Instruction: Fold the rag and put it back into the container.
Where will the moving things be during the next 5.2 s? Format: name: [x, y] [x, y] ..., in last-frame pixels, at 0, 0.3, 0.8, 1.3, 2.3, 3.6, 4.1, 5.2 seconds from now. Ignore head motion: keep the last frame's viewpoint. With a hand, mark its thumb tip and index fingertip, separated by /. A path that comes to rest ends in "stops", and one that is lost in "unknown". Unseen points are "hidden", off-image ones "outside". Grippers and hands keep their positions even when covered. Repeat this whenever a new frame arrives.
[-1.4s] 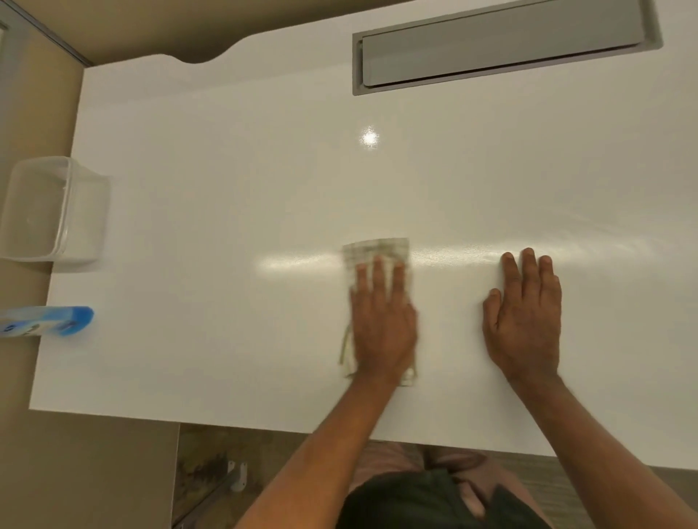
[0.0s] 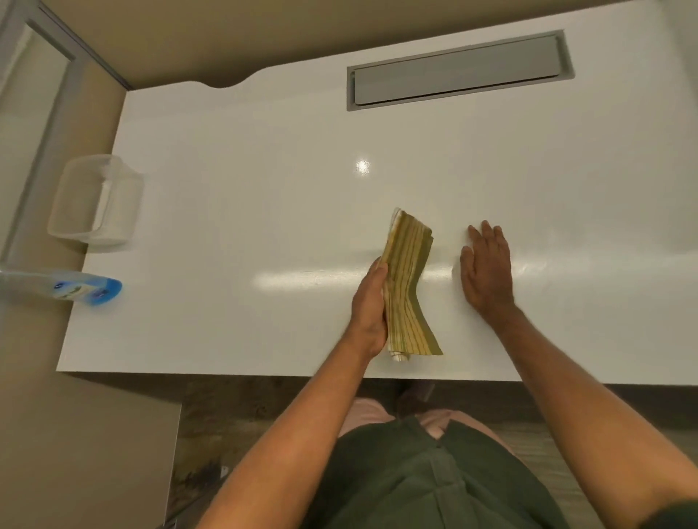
green and white striped rag: [409, 286] [375, 283] [308, 305] [120, 287] [27, 240] [56, 173] [43, 169] outside
left hand: [385, 264]/[403, 261] [347, 258]/[380, 258] [292, 282]/[308, 271] [159, 273]/[170, 257] [77, 241]/[77, 231] [91, 205]/[90, 191] [85, 188]/[82, 181] [114, 334]/[101, 324]
right hand: [471, 251]/[477, 233] [445, 248]/[432, 239] [342, 276]/[328, 264] [213, 254]/[191, 252] [118, 239]/[125, 212] [98, 181]/[109, 182] [94, 185]/[105, 178] [123, 289]/[130, 266]

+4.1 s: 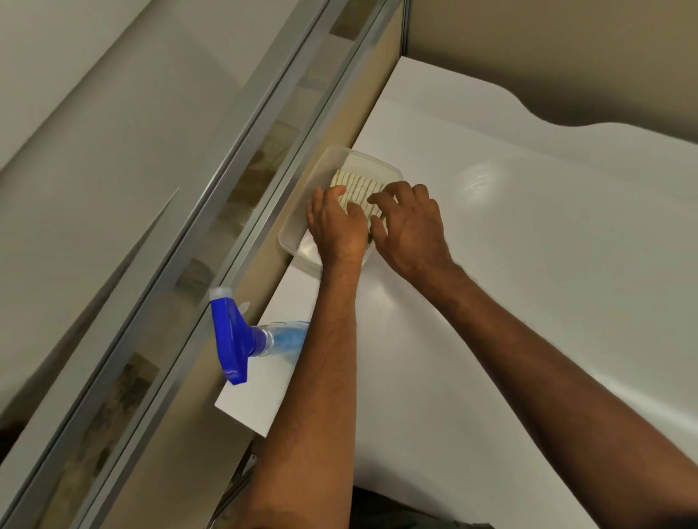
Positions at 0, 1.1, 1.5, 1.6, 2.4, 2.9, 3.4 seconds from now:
green and white striped rag: [359, 196] [324, 278] stops
spray bottle with blue trigger: [279, 338] [279, 338] [279, 338] [279, 338] [306, 257] [314, 234] [315, 237]
left hand: [348, 204]/[342, 187] [322, 425]/[305, 399] [307, 390]/[267, 364] [308, 384]/[263, 358] [312, 374]/[269, 352] stops
right hand: [374, 216]/[380, 203] [367, 387]/[378, 351] [300, 367]/[323, 312] [286, 360]/[309, 304] [298, 283]/[323, 246] [305, 251]/[325, 221] [307, 255]/[326, 223]

